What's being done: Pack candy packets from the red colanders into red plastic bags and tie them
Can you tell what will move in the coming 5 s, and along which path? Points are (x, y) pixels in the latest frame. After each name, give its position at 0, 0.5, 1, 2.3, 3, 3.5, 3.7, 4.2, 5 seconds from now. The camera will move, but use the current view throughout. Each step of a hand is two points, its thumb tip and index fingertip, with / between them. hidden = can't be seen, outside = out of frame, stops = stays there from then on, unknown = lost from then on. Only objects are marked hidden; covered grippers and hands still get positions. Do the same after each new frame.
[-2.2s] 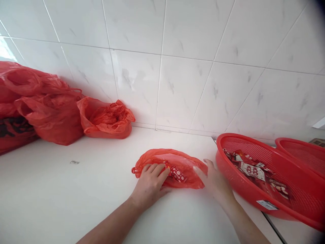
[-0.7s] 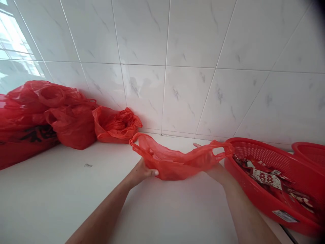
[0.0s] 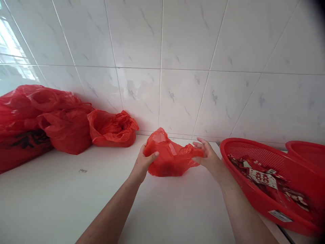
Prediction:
red plastic bag with candy: (170, 157) (175, 161) (170, 165) (173, 172) (172, 173) (175, 169) (175, 168) (177, 164) (178, 165)
left hand: (159, 152)/(156, 143) (161, 149)/(163, 150) (159, 152)/(160, 152) (171, 156)/(175, 155) (171, 158)/(170, 158) (168, 158)/(165, 160) (164, 156)/(162, 161) (153, 151)/(155, 158) (167, 156)/(171, 162)
right hand: (193, 156)/(197, 139) (193, 148)/(189, 148) (183, 154)/(180, 151) (173, 161)/(172, 161) (175, 163)/(175, 158) (181, 155)/(176, 152) (185, 154)/(183, 153) (196, 155)/(193, 154) (191, 151)/(189, 154)

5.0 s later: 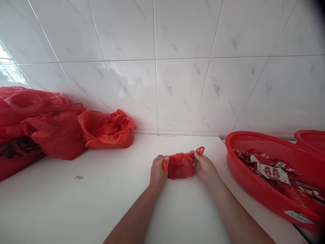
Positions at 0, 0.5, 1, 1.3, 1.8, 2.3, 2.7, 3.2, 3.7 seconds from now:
red plastic bag with candy: (181, 166) (180, 166) (181, 170) (178, 173) (185, 176) (183, 174) stops
left hand: (168, 157)/(174, 163) (167, 157)/(171, 158) (172, 163)/(172, 158) (164, 156)/(166, 159) (183, 171)/(183, 163) (176, 163)/(180, 157) (175, 164)/(181, 165) (173, 167)/(176, 170) (176, 166)/(179, 168)
right hand: (194, 150)/(192, 153) (193, 149)/(188, 148) (180, 159)/(175, 159) (178, 170)/(176, 171) (180, 164)/(179, 165) (183, 159)/(179, 160) (180, 164)/(181, 167) (181, 168)/(179, 164) (181, 164)/(178, 164)

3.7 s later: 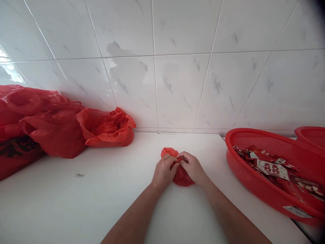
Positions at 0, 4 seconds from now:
right hand: (181, 162)/(178, 161) (188, 160)/(188, 157)

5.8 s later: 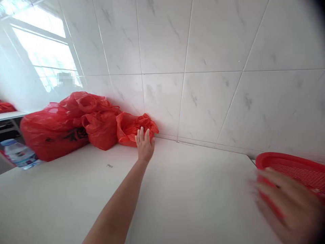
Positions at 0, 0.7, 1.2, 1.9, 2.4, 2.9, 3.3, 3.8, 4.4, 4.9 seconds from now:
bunch of empty red plastic bags: (139, 126) (133, 121) (144, 114) (179, 154) (170, 152) (162, 147) (166, 153) (164, 149) (165, 150) (153, 141)
thin red plastic bag: hidden hidden hidden hidden (185, 156) (195, 159) (203, 162) (203, 175) stops
left hand: (153, 138)/(149, 130) (133, 126)/(133, 124) (142, 120)/(144, 116) (183, 164)/(182, 147) (165, 159)/(167, 159) (159, 155)/(157, 148) (182, 168)/(184, 160) (167, 161)/(169, 153) (186, 169)/(187, 161) (164, 156)/(163, 150)
right hand: (241, 199)/(234, 186) (201, 210)/(197, 199) (202, 209)/(197, 199) (197, 180)/(204, 166) (195, 170)/(192, 164) unknown

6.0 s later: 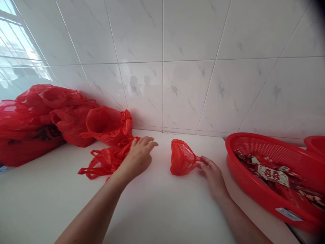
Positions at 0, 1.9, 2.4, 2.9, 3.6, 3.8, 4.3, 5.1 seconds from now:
thin red plastic bag: (182, 159) (178, 174) (175, 171) (189, 185) (186, 176) (181, 179) (184, 177) (181, 176)
left hand: (149, 154)/(159, 147) (195, 212)/(204, 226) unknown

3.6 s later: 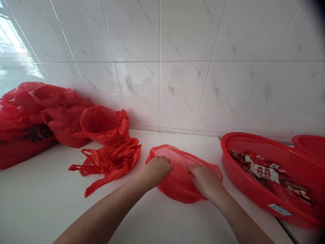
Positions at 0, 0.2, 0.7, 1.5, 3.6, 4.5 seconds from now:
thin red plastic bag: (182, 175) (177, 178) (181, 176) (177, 176) (193, 184) (184, 179)
handful of candy packets: (265, 173) (265, 173) (265, 173) (265, 173) (253, 154) (175, 170)
left hand: (160, 175)/(165, 176) (152, 179)/(155, 180) (168, 164)/(175, 158) (157, 162)/(152, 152) (162, 166)/(161, 160) (159, 160)/(158, 156)
right hand: (199, 178)/(193, 179) (202, 185)/(197, 183) unknown

